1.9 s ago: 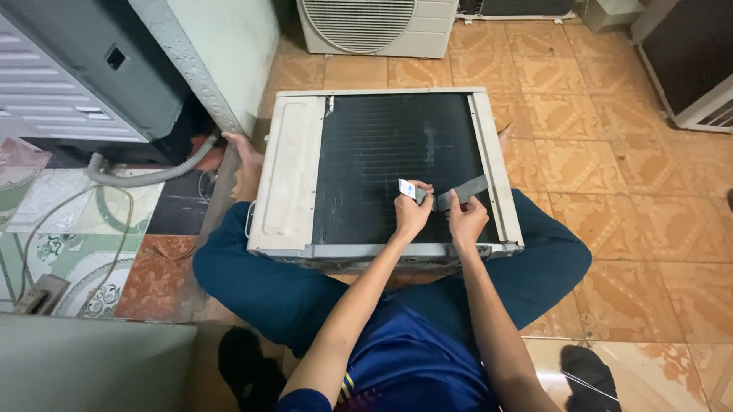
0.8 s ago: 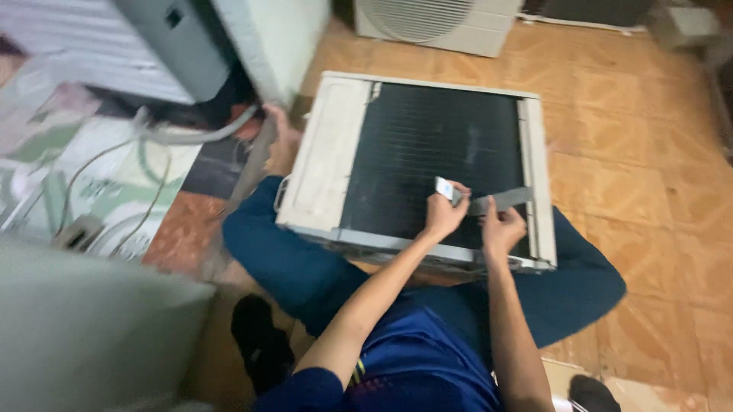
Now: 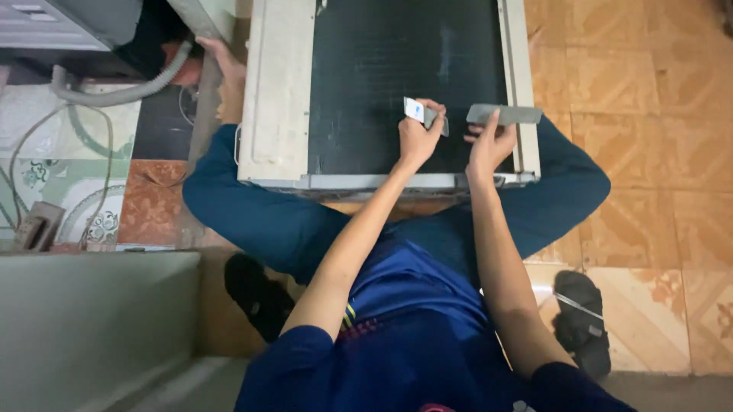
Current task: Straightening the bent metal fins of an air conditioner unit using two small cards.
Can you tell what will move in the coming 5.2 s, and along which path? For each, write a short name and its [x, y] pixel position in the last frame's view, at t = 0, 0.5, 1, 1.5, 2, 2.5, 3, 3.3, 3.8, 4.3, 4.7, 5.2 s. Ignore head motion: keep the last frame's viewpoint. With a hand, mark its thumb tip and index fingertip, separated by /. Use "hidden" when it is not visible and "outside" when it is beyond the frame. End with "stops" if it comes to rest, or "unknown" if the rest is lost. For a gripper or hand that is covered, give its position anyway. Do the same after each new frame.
plain grey card: [504, 114] [492, 113] [483, 114] [477, 115] stops
right hand: [499, 111]/[496, 112] [486, 114]/[492, 111] [477, 117]/[481, 115] [473, 116]/[471, 128] stops

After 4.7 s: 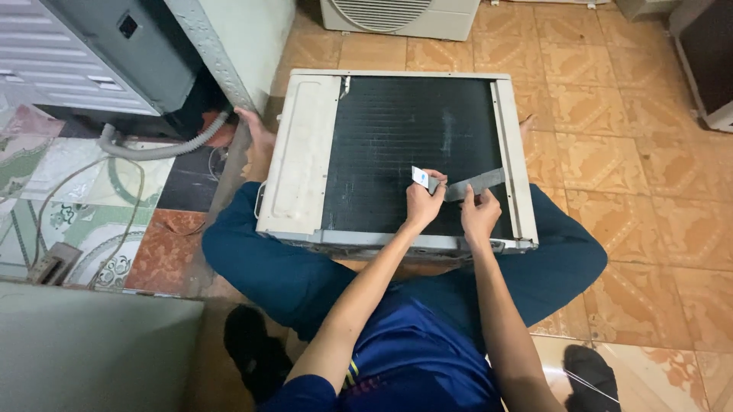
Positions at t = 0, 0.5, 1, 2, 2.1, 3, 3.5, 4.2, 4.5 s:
grey card with white and blue label: [429, 182] [428, 182] [429, 183] [428, 181] [429, 180] [429, 183] [424, 186] [356, 178] [308, 170]
left hand: [442, 185]/[442, 180] [442, 184]/[442, 179] [443, 186]/[443, 180] [444, 183]/[443, 176] [444, 184]/[443, 176] [440, 188]/[441, 175] [438, 187]/[435, 176] [377, 180]/[356, 160] [326, 166]/[315, 158]

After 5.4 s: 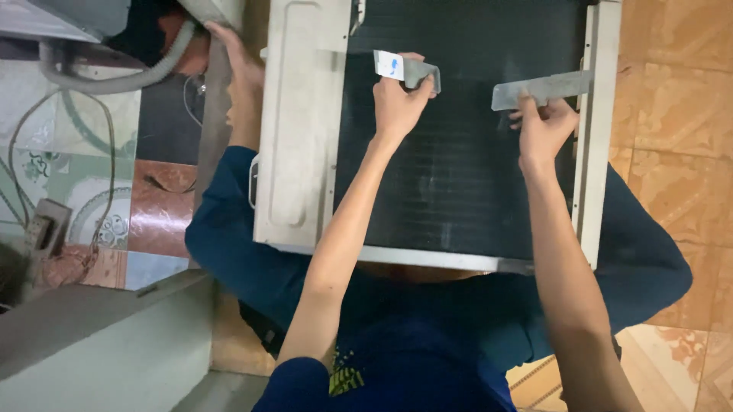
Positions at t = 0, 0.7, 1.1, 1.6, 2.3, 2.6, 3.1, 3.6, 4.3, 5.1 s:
grey card with white and blue label: [407, 71] [425, 54] [414, 55] [410, 59] [406, 78] [406, 80] [402, 81] stops
plain grey card: [542, 89] [532, 91] [512, 90] [502, 96] [478, 110] [464, 83] [455, 92] [452, 105] [452, 99] [452, 99]
left hand: [431, 83]/[423, 61] [442, 70]/[440, 45] [429, 73]/[428, 46] [428, 58]/[422, 66] [417, 73]/[408, 93] [423, 73]/[404, 96] [422, 75]/[404, 99] [421, 76]/[403, 100] [420, 81]/[403, 102] [418, 82]/[404, 105]
right hand: [525, 93]/[526, 101] [513, 93]/[513, 98] [494, 91]/[496, 95] [485, 97]/[484, 102] [464, 110]/[463, 123] [453, 84]/[456, 107] [443, 93]/[453, 118] [442, 106]/[452, 132] [440, 104]/[450, 129] [441, 100]/[444, 127]

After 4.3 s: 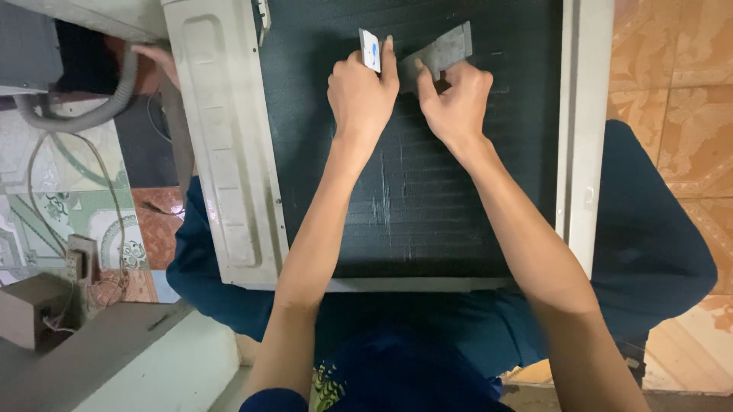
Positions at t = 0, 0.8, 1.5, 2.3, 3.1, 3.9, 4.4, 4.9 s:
grey card with white and blue label: [371, 54] [368, 58] [371, 54] [340, 30] [343, 29] [406, 9] [414, 29] [418, 15]
plain grey card: [436, 55] [435, 56] [509, 28] [561, 19] outside outside stops
left hand: [389, 46]/[379, 73] [385, 50]/[378, 78] [387, 47]/[376, 82] [342, 12]/outside [350, 11]/[363, 4] outside [426, 19]/[432, 21] [435, 12]/[437, 16]
right hand: [423, 65]/[440, 92] [421, 62]/[432, 93] [492, 27]/[488, 34] [536, 20]/[551, 19] outside/[536, 2] outside outside outside

